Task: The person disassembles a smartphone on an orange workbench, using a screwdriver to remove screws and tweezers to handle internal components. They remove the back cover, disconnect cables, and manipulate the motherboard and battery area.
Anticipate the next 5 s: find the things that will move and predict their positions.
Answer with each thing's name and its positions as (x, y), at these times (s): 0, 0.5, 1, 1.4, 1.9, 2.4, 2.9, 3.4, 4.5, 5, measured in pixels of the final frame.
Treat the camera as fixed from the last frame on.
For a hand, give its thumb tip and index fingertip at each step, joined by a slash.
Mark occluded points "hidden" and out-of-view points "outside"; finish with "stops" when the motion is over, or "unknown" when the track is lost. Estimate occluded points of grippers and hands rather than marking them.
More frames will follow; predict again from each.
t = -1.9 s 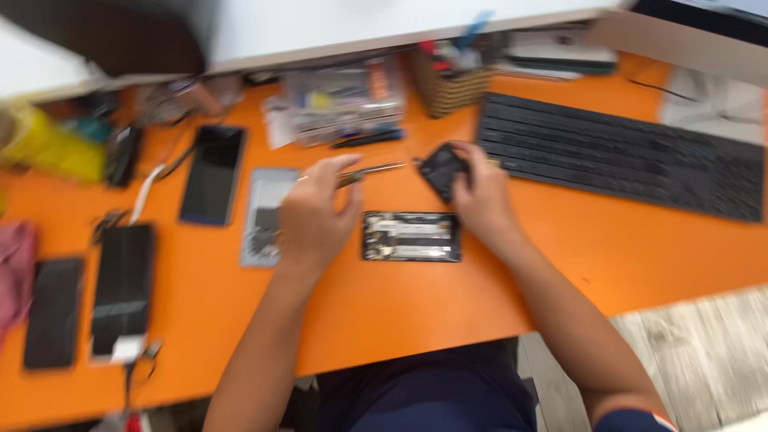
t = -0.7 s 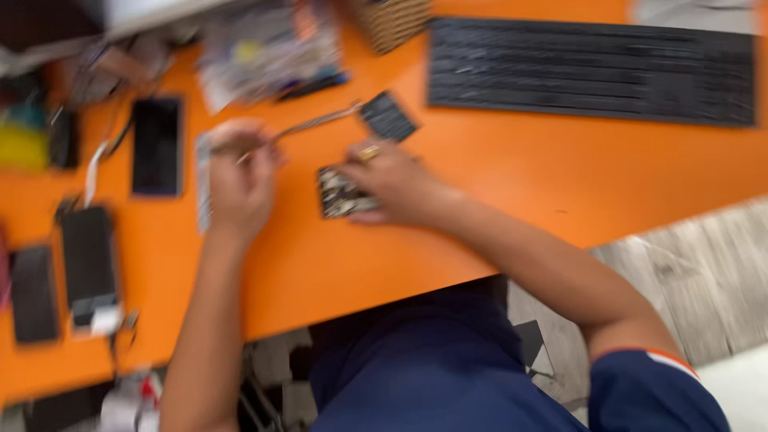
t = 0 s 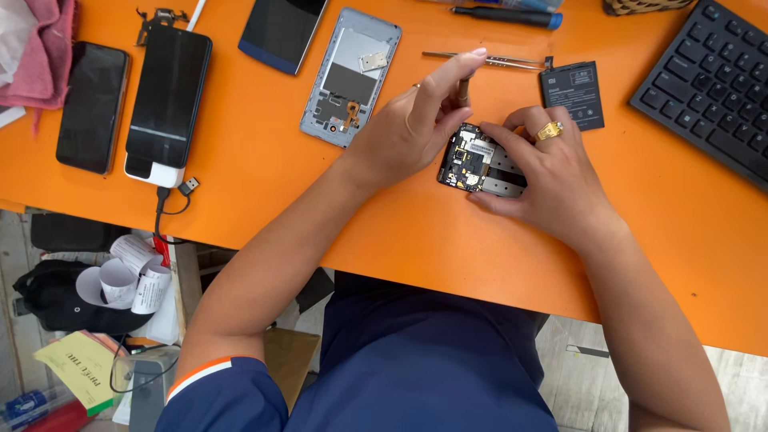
bronze precision screwdriver: (463, 92) (467, 90) (476, 95) (479, 86) (479, 93) (475, 91) (399, 23) outside (463, 99) (462, 103)
left hand: (464, 110)/(475, 59) (466, 109)/(481, 62) (484, 108)/(498, 61) (474, 98)/(498, 51) (475, 108)/(502, 57) (470, 113)/(494, 60) (418, 49)/outside (374, 6)/outside (464, 115)/(479, 65) (464, 116)/(478, 67)

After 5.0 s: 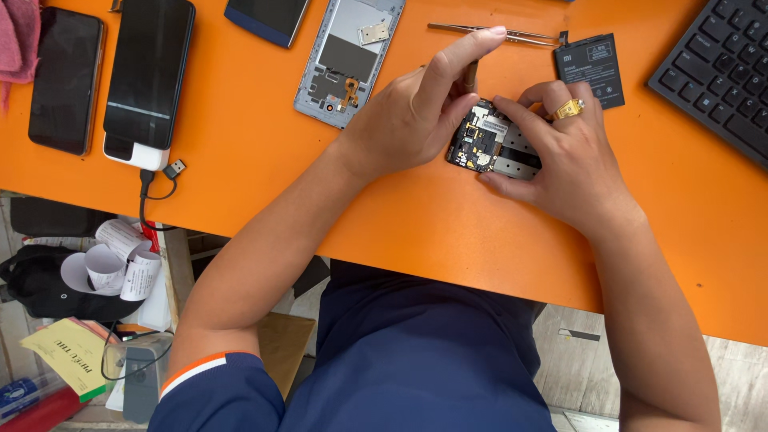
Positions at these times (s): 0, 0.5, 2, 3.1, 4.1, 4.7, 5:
bronze precision screwdriver: (469, 78) (470, 84) (450, 115) (442, 108) (342, 22) (433, 40) (441, 45)
narrow black plastic cover strip: (455, 139) hidden (457, 136) (455, 128) hidden (329, 57) (329, 57)
left hand: (470, 93)/(490, 37) (470, 100)/(489, 45) (446, 173)/(463, 105) (439, 163)/(459, 100) (355, 22)/outside (453, 61)/(426, 4) (456, 63)/(447, 6)
right hand: (478, 167)/(495, 103) (480, 168)/(495, 101) (481, 173)/(502, 107) (479, 174)/(499, 109) (496, 175)/(505, 112) (487, 174)/(508, 104) (541, 122)/(555, 79)

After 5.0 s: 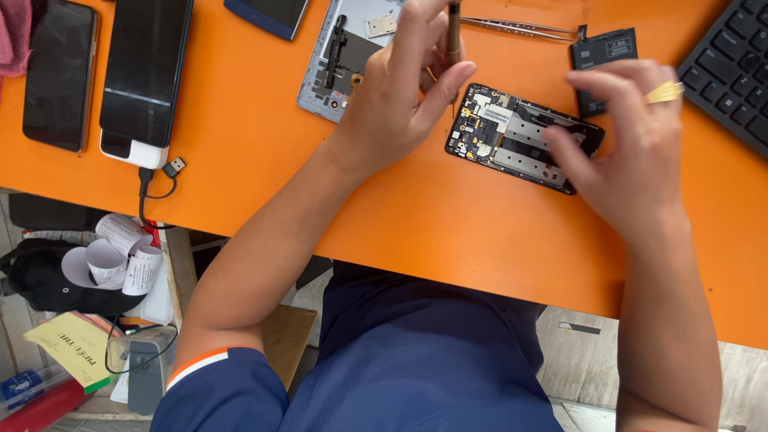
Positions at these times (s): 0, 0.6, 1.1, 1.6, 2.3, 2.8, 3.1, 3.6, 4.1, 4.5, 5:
bronze precision screwdriver: (454, 42) (452, 35) (485, 60) (488, 64) (497, 71) (503, 77) (507, 74) (507, 77) (505, 86) (487, 84) (506, 81)
opened smartphone body with exposed motherboard: (523, 139) (509, 135) (505, 139) (507, 139) (504, 147) (503, 143) (502, 142) (506, 142) (505, 156) (496, 165) (499, 167)
left hand: (469, 62)/(462, 1) (467, 55)/outside (492, 79)/(499, 25) (491, 81)/(506, 28) (514, 96)/(563, 62) (506, 75)/(546, 41) (503, 76)/(547, 40) (510, 83)/(545, 43) (508, 97)/(543, 53) (475, 86)/(512, 76) (496, 95)/(527, 73)
right hand: (555, 122)/(572, 78) (490, 167)/(514, 104) (488, 164)/(505, 114) (488, 164)/(501, 113) (485, 167)/(503, 111) (487, 168)/(503, 110) (488, 167)/(503, 109) (488, 167)/(505, 110) (485, 188)/(500, 124) (477, 194)/(493, 124) (478, 196)/(494, 117)

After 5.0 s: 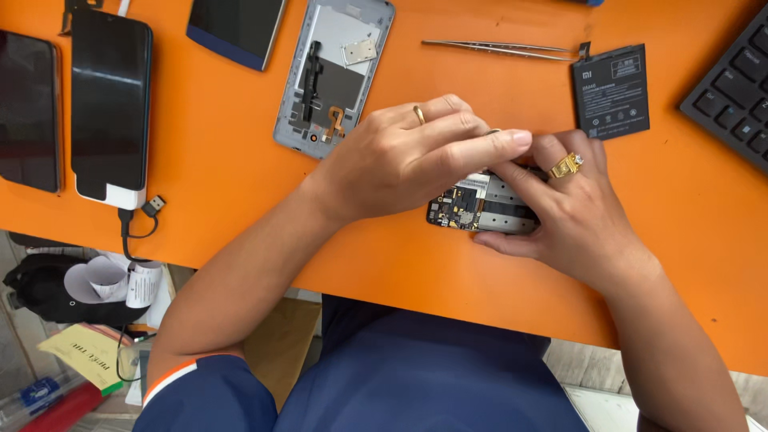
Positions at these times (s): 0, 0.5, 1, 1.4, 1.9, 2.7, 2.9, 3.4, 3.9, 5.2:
bronze precision screwdriver: (493, 133) (479, 146) outside outside (483, 139) (487, 147) (501, 162) (514, 165) hidden hidden
opened smartphone body with exposed motherboard: (492, 202) (489, 201) (491, 198) (491, 199) (510, 169) (511, 173) (514, 173) (516, 174) (510, 179) (510, 181)
left hand: (484, 142)/(515, 132) (489, 147)/(511, 116) outside outside (482, 147)/(510, 110) (489, 161)/(511, 118) (498, 170)/(519, 139) (503, 172)/(529, 153) (514, 197)/(557, 186) (512, 200)/(549, 189)
right hand: (470, 231)/(487, 150) (470, 235)/(484, 160) (477, 235)/(484, 161) (476, 234)/(483, 161) (477, 198)/(517, 122) (483, 194)/(515, 121) (486, 188)/(520, 136) (487, 182)/(518, 126) (480, 202)/(508, 128) (481, 194)/(497, 127)

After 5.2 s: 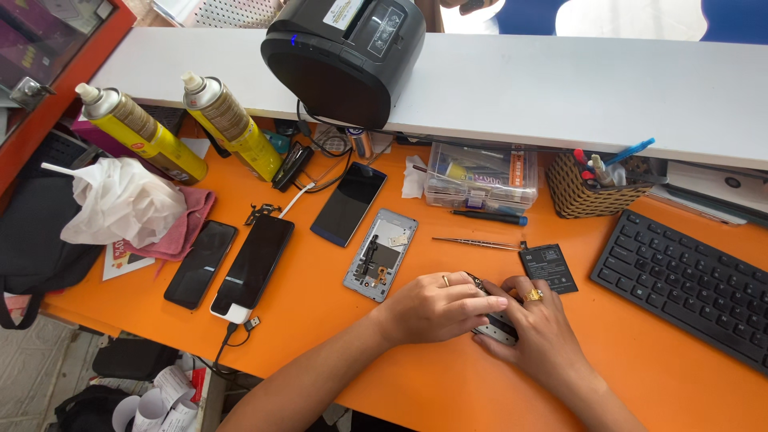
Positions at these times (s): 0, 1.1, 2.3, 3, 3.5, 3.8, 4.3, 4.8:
bronze precision screwdriver: hidden (384, 210) (398, 229) (416, 243) (416, 242) (420, 244) (423, 248) (426, 249)
opened smartphone body with exposed motherboard: (497, 320) (486, 312) stops
left hand: (488, 316)/(500, 300) (394, 219)/(392, 210) (414, 240)/(413, 230) (430, 257)/(427, 240) (430, 259)/(429, 239) (433, 261)/(432, 241) (437, 264)/(435, 242) (440, 265)/(439, 242)

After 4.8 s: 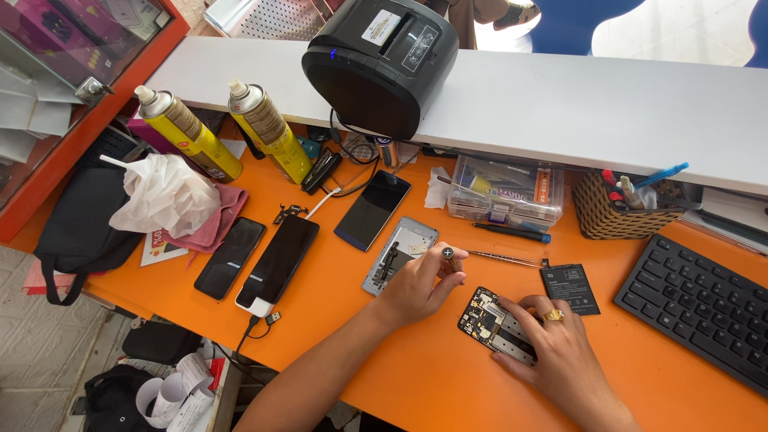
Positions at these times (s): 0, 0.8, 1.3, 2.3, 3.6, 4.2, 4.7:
bronze precision screwdriver: (449, 260) (456, 273) (474, 280) (476, 290) hidden hidden hidden
left hand: (462, 278)/(462, 254) (465, 289)/(460, 252) (481, 291)/(480, 259) (481, 300)/(484, 274) (488, 310)/(494, 290) (485, 308)/(498, 290) (481, 306)/(489, 286)

